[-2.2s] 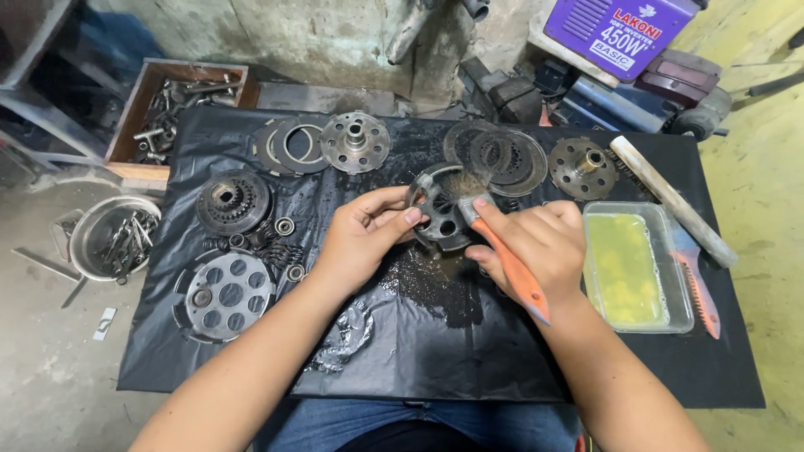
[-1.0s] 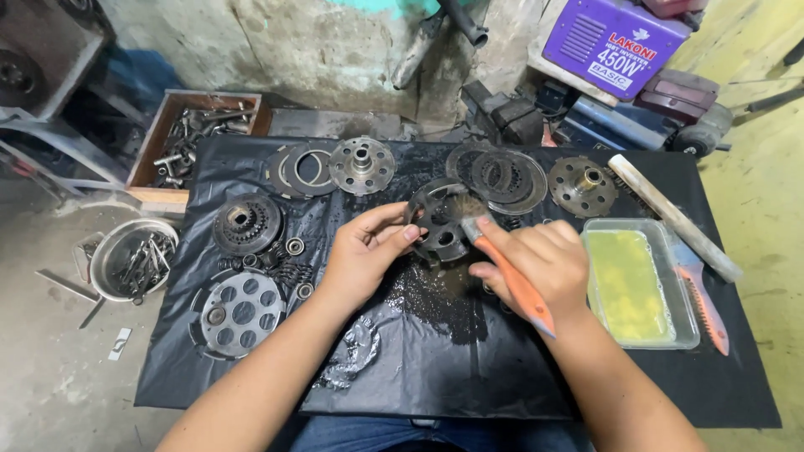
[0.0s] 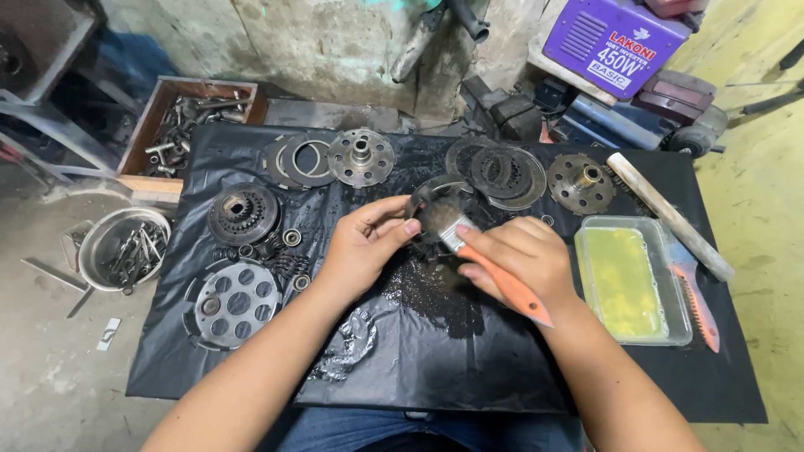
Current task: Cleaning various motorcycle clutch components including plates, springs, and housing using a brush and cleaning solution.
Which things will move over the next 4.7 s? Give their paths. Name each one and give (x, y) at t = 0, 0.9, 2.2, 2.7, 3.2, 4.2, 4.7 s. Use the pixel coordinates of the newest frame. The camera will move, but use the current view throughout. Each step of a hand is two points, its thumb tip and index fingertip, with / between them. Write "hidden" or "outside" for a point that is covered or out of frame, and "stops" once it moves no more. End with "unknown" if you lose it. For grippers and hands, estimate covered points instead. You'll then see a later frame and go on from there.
round metal clutch housing with holes: (443, 217) (451, 224) (446, 221) (435, 253) (440, 297) (442, 303) (431, 269)
orange-handled paintbrush: (484, 261) (516, 260) (512, 268) (543, 265) (543, 259) (534, 242) (540, 241)
left hand: (418, 223)/(412, 197) (423, 231)/(419, 207) (420, 228)/(415, 202) (412, 233)/(415, 218) (428, 265)/(439, 255) (433, 266)/(438, 263) (414, 238)/(416, 235)
right hand: (462, 265)/(457, 232) (490, 262)/(493, 220) (486, 248)/(481, 230) (518, 247)/(508, 227) (523, 232)/(510, 220) (512, 217)/(501, 206) (517, 213)/(507, 201)

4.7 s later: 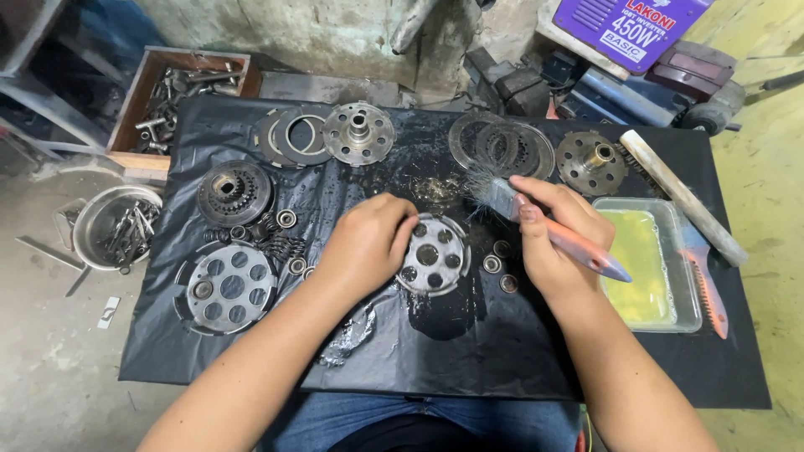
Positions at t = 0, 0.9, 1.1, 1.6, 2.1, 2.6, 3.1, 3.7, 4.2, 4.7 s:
round metal clutch housing with holes: (431, 254) (415, 221) (408, 212) (402, 206) (405, 201) (407, 202) (415, 228) (411, 221) (413, 225) (435, 279)
orange-handled paintbrush: (549, 226) (548, 220) (553, 214) (528, 216) (468, 269) (506, 211) (513, 207) (492, 197) (518, 188) (461, 135)
left hand: (413, 220)/(416, 217) (381, 194)/(381, 196) (368, 189)/(367, 191) (360, 180)/(361, 182) (361, 176)/(363, 178) (363, 176)/(365, 178) (383, 195)/(387, 191) (373, 188)/(376, 188) (378, 193)/(382, 192) (419, 239)/(423, 235)
right hand: (525, 195)/(514, 182) (530, 192)/(519, 175) (537, 185)/(522, 173) (500, 197)/(491, 194) (447, 288)/(436, 273) (477, 210)/(471, 191) (487, 206)/(485, 220) (468, 209)/(468, 211) (503, 210)/(485, 204) (441, 149)/(438, 144)

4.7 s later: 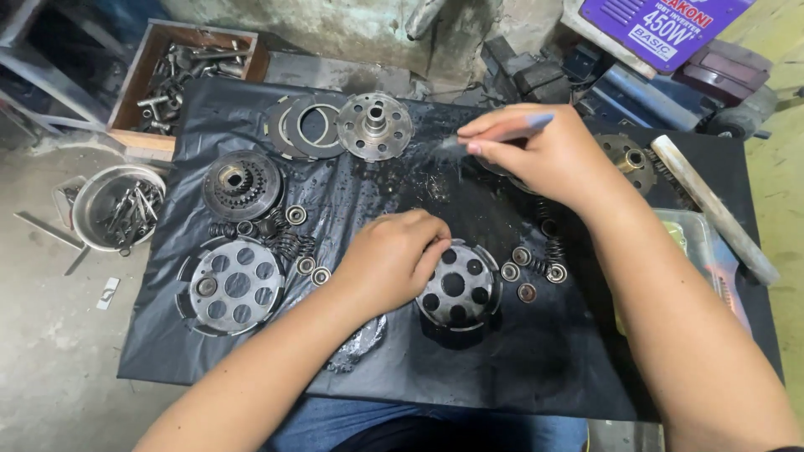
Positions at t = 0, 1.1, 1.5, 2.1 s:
round metal clutch housing with holes: (456, 286) (458, 254) stops
orange-handled paintbrush: (492, 134) (564, 211) (608, 208) (754, 280)
left hand: (441, 244)/(445, 239) (440, 221)/(434, 208) (441, 220)/(440, 202) (440, 218)/(442, 203)
right hand: (470, 148)/(466, 143) (551, 207)/(537, 205) (595, 199)/(581, 193) (780, 258)/(781, 285)

